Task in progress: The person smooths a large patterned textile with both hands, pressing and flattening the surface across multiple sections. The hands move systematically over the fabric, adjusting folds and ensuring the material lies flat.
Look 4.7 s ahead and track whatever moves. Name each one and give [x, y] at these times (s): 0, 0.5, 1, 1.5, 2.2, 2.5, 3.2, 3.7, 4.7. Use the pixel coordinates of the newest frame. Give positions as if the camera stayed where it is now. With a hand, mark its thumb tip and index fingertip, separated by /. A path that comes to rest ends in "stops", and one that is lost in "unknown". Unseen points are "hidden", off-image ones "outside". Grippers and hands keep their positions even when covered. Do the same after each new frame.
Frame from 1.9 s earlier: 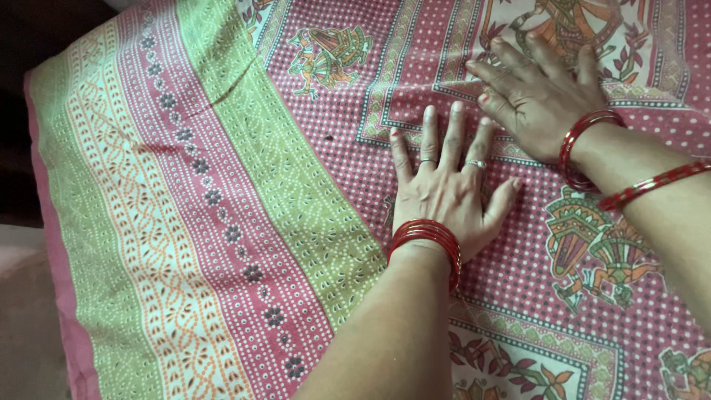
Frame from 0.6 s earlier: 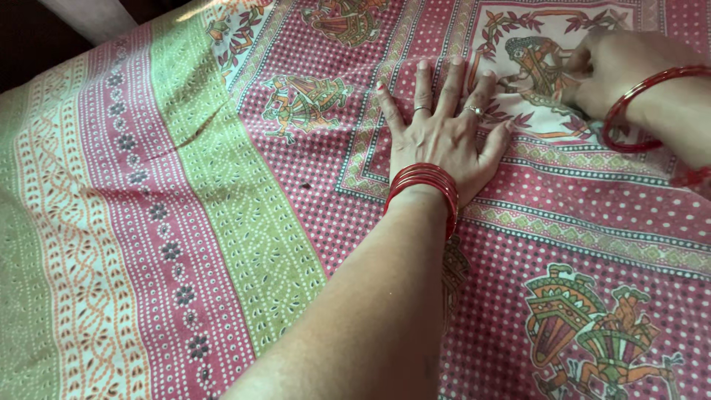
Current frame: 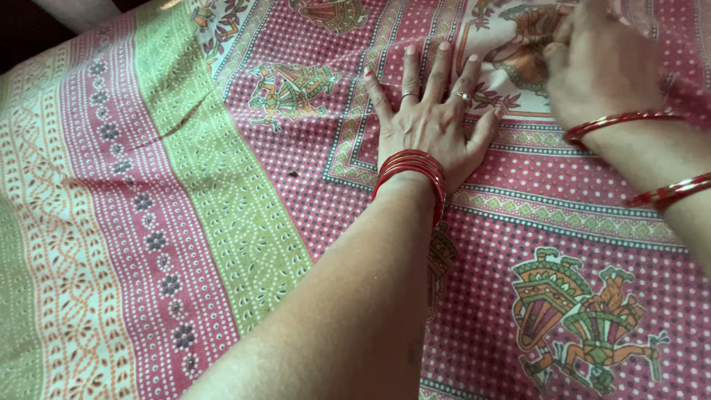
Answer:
pink patterned bedsheet with green border: [350, 200] [346, 205] [325, 243] [325, 246] [332, 205] [341, 199] [345, 203] [339, 202] [390, 234]
left hand: [495, 114]/[471, 52] [481, 103]/[471, 47] [477, 223]/[462, 156] [476, 220]/[457, 156] [480, 144]/[489, 97] [480, 135]/[491, 88] [475, 129]/[487, 83] [483, 127]/[489, 85] [519, 249]/[522, 190]
right hand: [556, 48]/[570, 31] [496, 152]/[508, 102] [495, 142]/[502, 88] [488, 139]/[497, 83] [496, 131]/[503, 84] [501, 132]/[512, 86] [507, 132]/[517, 86] [505, 131]/[513, 81] [534, 207]/[527, 147]

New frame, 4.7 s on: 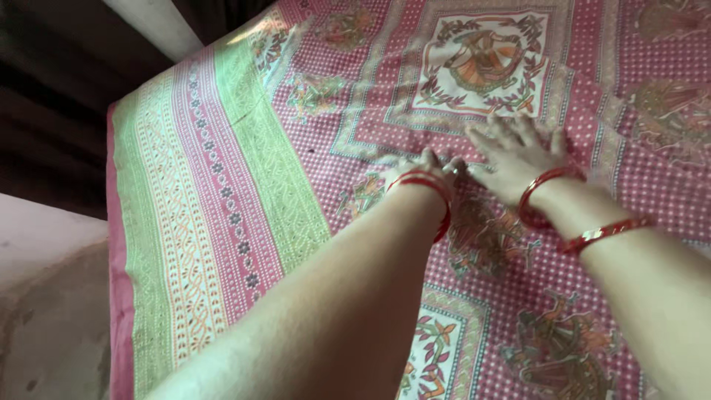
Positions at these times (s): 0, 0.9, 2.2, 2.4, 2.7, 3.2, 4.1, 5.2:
pink patterned bedsheet with green border: [372, 189] [460, 174] [480, 159] [439, 138] [465, 114] [500, 70] [504, 60] [590, 67]
left hand: [451, 194]/[461, 158] [452, 205]/[434, 158] [459, 191]/[457, 169] [553, 121]/[564, 87] [556, 112]/[572, 63] [574, 91]/[580, 61] [580, 34]/[575, 35] outside
right hand: [468, 169]/[469, 130] [522, 137]/[505, 96] [539, 130]/[530, 89] [552, 146]/[543, 118] [550, 139]/[544, 103] [575, 141]/[576, 130] [668, 106]/[691, 66] outside

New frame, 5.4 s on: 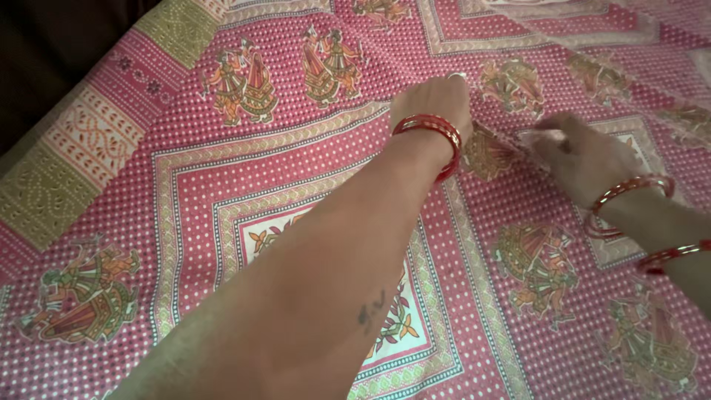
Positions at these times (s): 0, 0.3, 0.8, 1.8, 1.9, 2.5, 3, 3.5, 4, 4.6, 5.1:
pink patterned bedsheet with green border: [439, 211] [438, 211] [453, 212] [523, 216] [526, 215] [465, 194] [503, 186] [486, 152] [495, 149] [561, 180] [573, 187]
left hand: [452, 108]/[449, 102] [438, 120]/[435, 108] [473, 111]/[475, 101] [552, 137]/[548, 133] [550, 135]/[548, 135] [602, 198]/[604, 158] [616, 193]/[625, 146] [637, 136]/[626, 120] [617, 117]/[600, 120] [612, 119]/[596, 111] [625, 143]/[597, 122]
right hand: [543, 144]/[551, 137] [523, 171]/[539, 169] [524, 164]/[536, 122] [615, 139]/[626, 143] [575, 161]/[591, 164] [634, 177]/[646, 154] [645, 187]/[650, 172] [658, 179]/[670, 168] [666, 170]/[664, 158] [690, 174]/[701, 152] [663, 164]/[690, 138]

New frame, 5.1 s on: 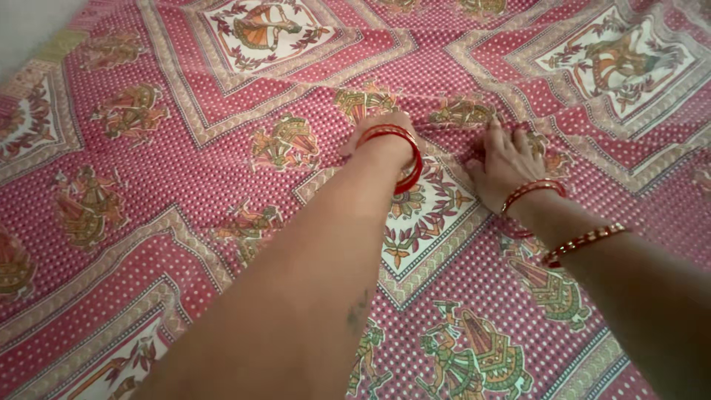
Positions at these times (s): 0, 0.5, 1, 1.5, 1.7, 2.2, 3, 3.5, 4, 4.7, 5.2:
pink patterned bedsheet with green border: [400, 206] [362, 213] [358, 199] [358, 197] [362, 216] [357, 210] [330, 168] [309, 160] [324, 156] [355, 160] [347, 154]
left hand: [419, 150]/[395, 135] [441, 162]/[428, 126] [448, 157]/[446, 121] [450, 154]/[446, 124] [452, 159]/[449, 122] [464, 191]/[453, 134] [432, 143]/[426, 112] [392, 138]/[394, 117] [403, 168]/[412, 127] [357, 72]/[362, 71] [356, 61]/[352, 56]
right hand: [462, 156]/[478, 121] [458, 175]/[473, 130] [459, 163]/[469, 117] [463, 160]/[467, 119] [466, 157]/[470, 114] [466, 159]/[470, 116] [451, 186]/[453, 136] [399, 191]/[409, 142] [407, 189]/[420, 145] [417, 147]/[423, 106] [393, 105]/[416, 58]

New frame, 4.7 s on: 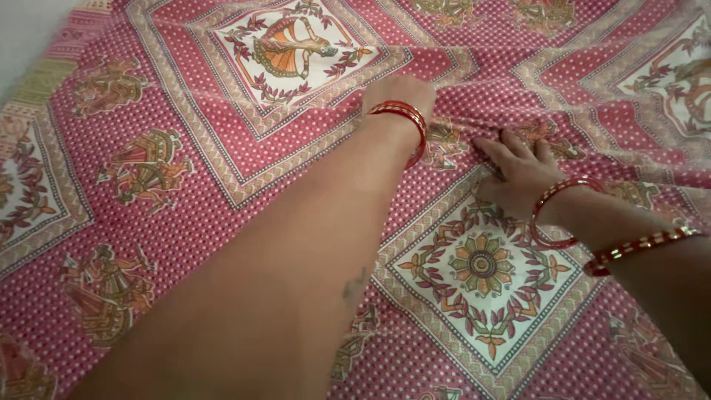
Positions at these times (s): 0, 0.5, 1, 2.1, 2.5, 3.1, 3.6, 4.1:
pink patterned bedsheet with green border: [405, 206] [400, 204] [317, 190] [317, 216] [253, 205] [278, 217] [262, 198] [254, 191]
left hand: [411, 108]/[413, 104] [412, 97]/[403, 89] [412, 113]/[409, 97] [294, 87]/[301, 83] [315, 115]/[318, 98] [273, 151]/[250, 103] [248, 117]/[253, 87] [237, 91]/[232, 63]
right hand: [478, 191]/[480, 141] [458, 150]/[482, 92] [454, 153]/[466, 133] [313, 162]/[326, 107] [357, 178]/[343, 140] [330, 151]/[338, 108] [271, 131]/[268, 97] [261, 109]/[262, 75]

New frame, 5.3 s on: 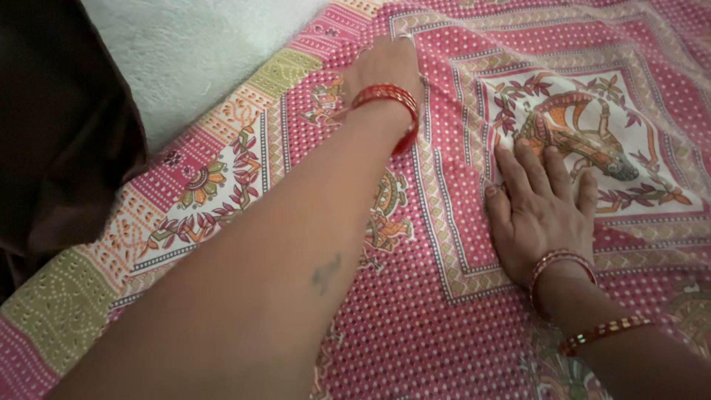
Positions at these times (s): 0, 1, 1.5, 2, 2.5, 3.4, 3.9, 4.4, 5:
pink patterned bedsheet with green border: [417, 222] [482, 255] [489, 245] [494, 242] [538, 248] [595, 267] [632, 260] [669, 288] outside
left hand: [404, 71]/[402, 59] [532, 167]/[515, 141] [541, 181]/[527, 134] [545, 181]/[532, 133] [544, 182]/[528, 135] outside outside outside outside
right hand: [495, 190]/[509, 146] [522, 198]/[519, 167] [631, 169]/[652, 170] [620, 150]/[632, 152] [635, 255]/[671, 201] [695, 312]/[692, 245] outside outside outside

